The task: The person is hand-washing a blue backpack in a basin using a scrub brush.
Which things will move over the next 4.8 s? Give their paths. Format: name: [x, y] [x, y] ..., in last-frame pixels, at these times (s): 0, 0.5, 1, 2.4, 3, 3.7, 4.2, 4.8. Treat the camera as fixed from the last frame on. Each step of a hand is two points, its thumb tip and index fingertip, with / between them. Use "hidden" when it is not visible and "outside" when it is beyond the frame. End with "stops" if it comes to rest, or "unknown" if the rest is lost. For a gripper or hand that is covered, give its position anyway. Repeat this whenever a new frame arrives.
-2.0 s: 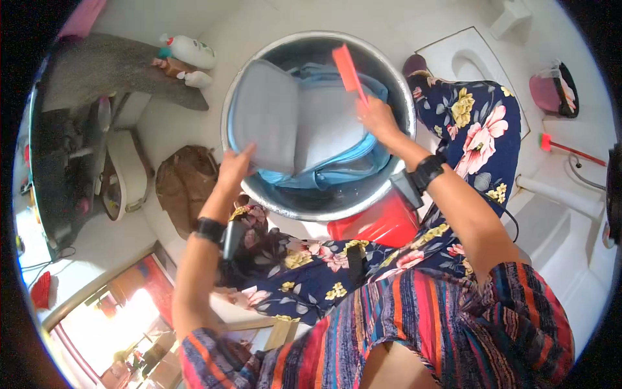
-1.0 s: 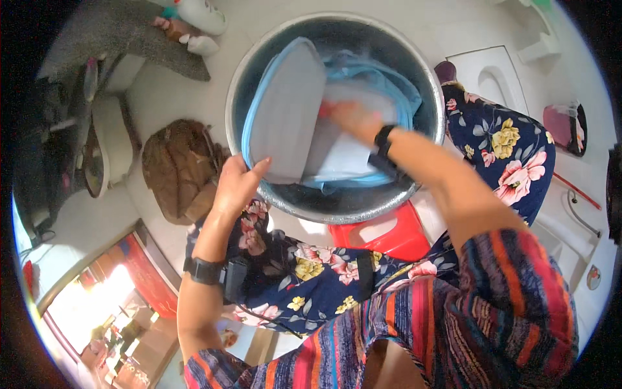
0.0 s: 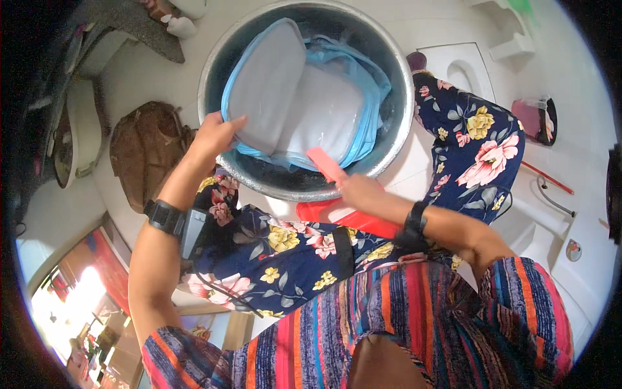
light blue backpack: [303, 99] [297, 93] [292, 90] [299, 98] [303, 106] [298, 107] [308, 97] [308, 92]
pink long-handled scrub brush: [340, 179] [331, 121] [264, 100] [378, 99] [332, 174] [387, 122] [369, 138] [372, 141]
left hand: [246, 119]/[243, 123] [229, 117]/[227, 124] [237, 115]/[238, 117] [243, 106]/[240, 107] [246, 110]/[241, 109] [245, 107]/[241, 103] [279, 153]/[283, 107] [268, 137]/[274, 112]
right hand: [348, 187]/[350, 188] [334, 126]/[332, 107] [276, 106]/[276, 88] [377, 107]/[376, 88] [338, 185]/[338, 182] [387, 128]/[386, 113] [339, 111]/[350, 109] [343, 114]/[352, 116]

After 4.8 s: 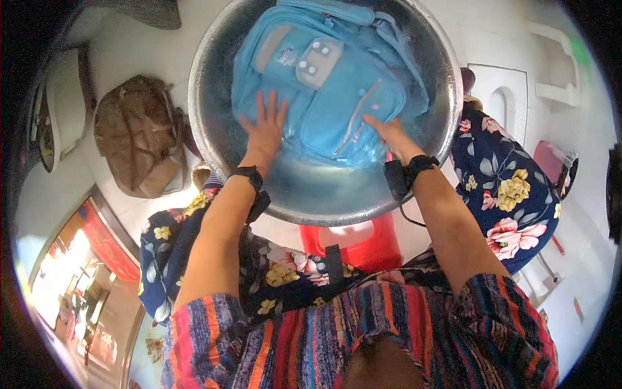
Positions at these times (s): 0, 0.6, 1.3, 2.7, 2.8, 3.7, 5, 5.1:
light blue backpack: [328, 83] [322, 80] [319, 111] [331, 124] [325, 125] [356, 103] [349, 158] [346, 153]
pink long-handled scrub brush: [389, 154] [386, 146] [417, 103] [377, 181] [374, 182] [464, 126] [431, 118] [469, 83]
left hand: [273, 128]/[284, 100] [273, 124]/[279, 102] [289, 145]/[281, 140] [260, 178]/[253, 144] [258, 179]/[256, 142] [243, 92]/[273, 96] [307, 191]/[304, 166] [308, 184]/[302, 158]
right hand: [364, 117]/[373, 118] [368, 114]/[376, 121] [399, 77]/[396, 85] [363, 179]/[364, 170] [364, 180]/[364, 171] [448, 100]/[451, 98] [403, 118]/[405, 71] [434, 46]/[444, 7]

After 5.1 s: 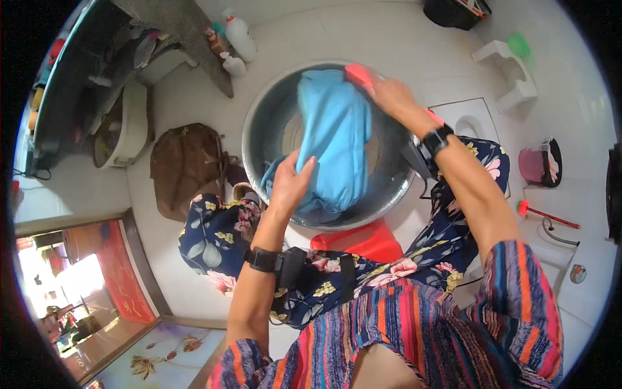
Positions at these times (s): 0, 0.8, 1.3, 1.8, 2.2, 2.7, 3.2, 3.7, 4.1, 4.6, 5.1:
light blue backpack: [330, 144] [325, 157] [335, 159] [338, 155] [334, 150] [333, 153] [327, 171] [311, 159] [305, 138] [319, 151] [325, 147]
pink long-handled scrub brush: [389, 95] [348, 99] [365, 99] [372, 195] [338, 176] [374, 109] [364, 144] [317, 81] [360, 167] [389, 181] [411, 137]
left hand: [311, 160]/[308, 153] [316, 178]/[310, 159] [335, 177]/[316, 171] [346, 211]/[331, 193] [327, 198]/[322, 186] [325, 200]/[306, 184] [310, 113]/[332, 124] [265, 94]/[288, 90] [287, 123]/[311, 125] [312, 158]/[315, 160] [315, 159]/[318, 162]
right hand: [362, 83]/[364, 63] [331, 97]/[334, 77] [344, 100]/[349, 80] [354, 201]/[343, 167] [322, 187]/[320, 161] [354, 113]/[357, 85] [354, 142]/[361, 115] [296, 76]/[296, 42] [349, 168]/[344, 143] [379, 187]/[376, 165] [388, 133]/[385, 117]

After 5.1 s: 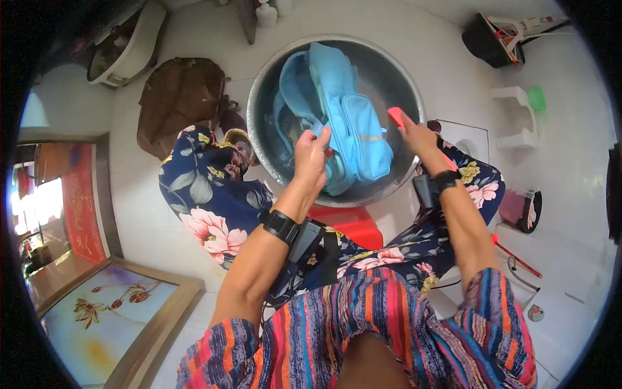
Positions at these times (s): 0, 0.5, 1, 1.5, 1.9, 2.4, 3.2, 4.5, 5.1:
light blue backpack: [340, 119] [311, 122] [315, 127] [314, 126] [310, 122] [311, 122] [327, 115] [320, 121] [320, 116]
pink long-handled scrub brush: [420, 138] [367, 128] [371, 125] [369, 181] [393, 126] [355, 140] [370, 158] [365, 154] [340, 149]
left hand: [327, 127]/[327, 131] [307, 133]/[311, 134] [305, 136]/[304, 138] [294, 129]/[298, 130] [298, 132]/[298, 136] [303, 138]/[288, 148] [316, 140]/[316, 128] [276, 148]/[259, 144] [305, 158]/[267, 163]
right hand: [399, 127]/[400, 112] [350, 126]/[350, 106] [357, 120]/[366, 103] [346, 182]/[342, 154] [378, 124]/[382, 105] [345, 139]/[345, 121] [363, 155]/[364, 131] [348, 153]/[361, 127] [334, 151]/[338, 125]

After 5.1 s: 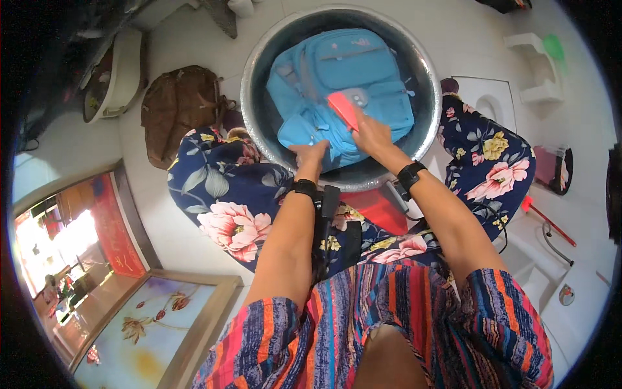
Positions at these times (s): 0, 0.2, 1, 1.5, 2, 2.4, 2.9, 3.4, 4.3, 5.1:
light blue backpack: [338, 95] [341, 97] [337, 95] [339, 96] [344, 99] [341, 110] [340, 111] [338, 110] [388, 120] [374, 126]
pink long-handled scrub brush: [362, 126] [372, 119] [355, 110] [341, 113] [375, 104] [362, 78] [347, 80] [360, 65] [450, 100] [435, 118]
left hand: [329, 140]/[292, 149] [330, 139]/[303, 141] [303, 112]/[287, 112] [332, 120]/[321, 106] [335, 127]/[327, 113] [358, 159]/[376, 130] [363, 172]/[387, 142] [404, 158]/[418, 138] [397, 147]/[374, 138] [380, 143]/[366, 139]
right hand: [356, 129]/[356, 102] [366, 121]/[367, 92] [336, 121]/[345, 100] [329, 115]/[327, 88] [351, 103]/[360, 94] [352, 91]/[331, 68] [342, 90]/[324, 69] [347, 82]/[347, 45] [427, 94]/[438, 86] [417, 116]/[430, 95]

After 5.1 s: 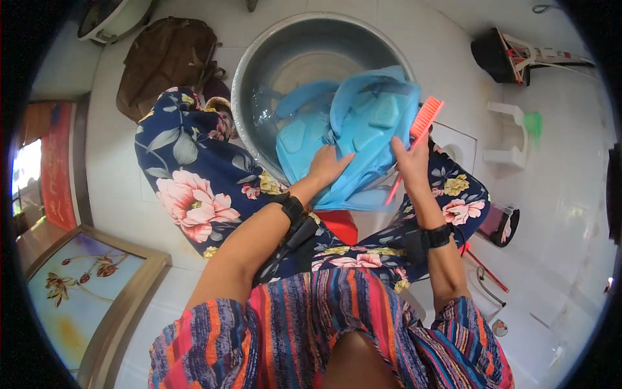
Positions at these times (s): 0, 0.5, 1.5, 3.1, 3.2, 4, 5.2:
light blue backpack: [350, 138] [354, 127] [328, 110] [320, 109] [320, 109] [330, 110] [343, 88]
pink long-handled scrub brush: [412, 148] [419, 123] [346, 121] [371, 136] [375, 132] [364, 153] [378, 110]
left hand: [350, 155]/[336, 148] [354, 137]/[346, 124] [271, 99]/[268, 100] [291, 112]/[281, 91] [290, 116]/[278, 96] [296, 159]/[301, 157] [294, 68]/[307, 80]
right hand: [396, 141]/[413, 126] [399, 111]/[416, 103] [330, 130]/[351, 108] [369, 135]/[379, 124] [372, 132]/[382, 120] [355, 147]/[356, 144] [358, 105]/[371, 78]

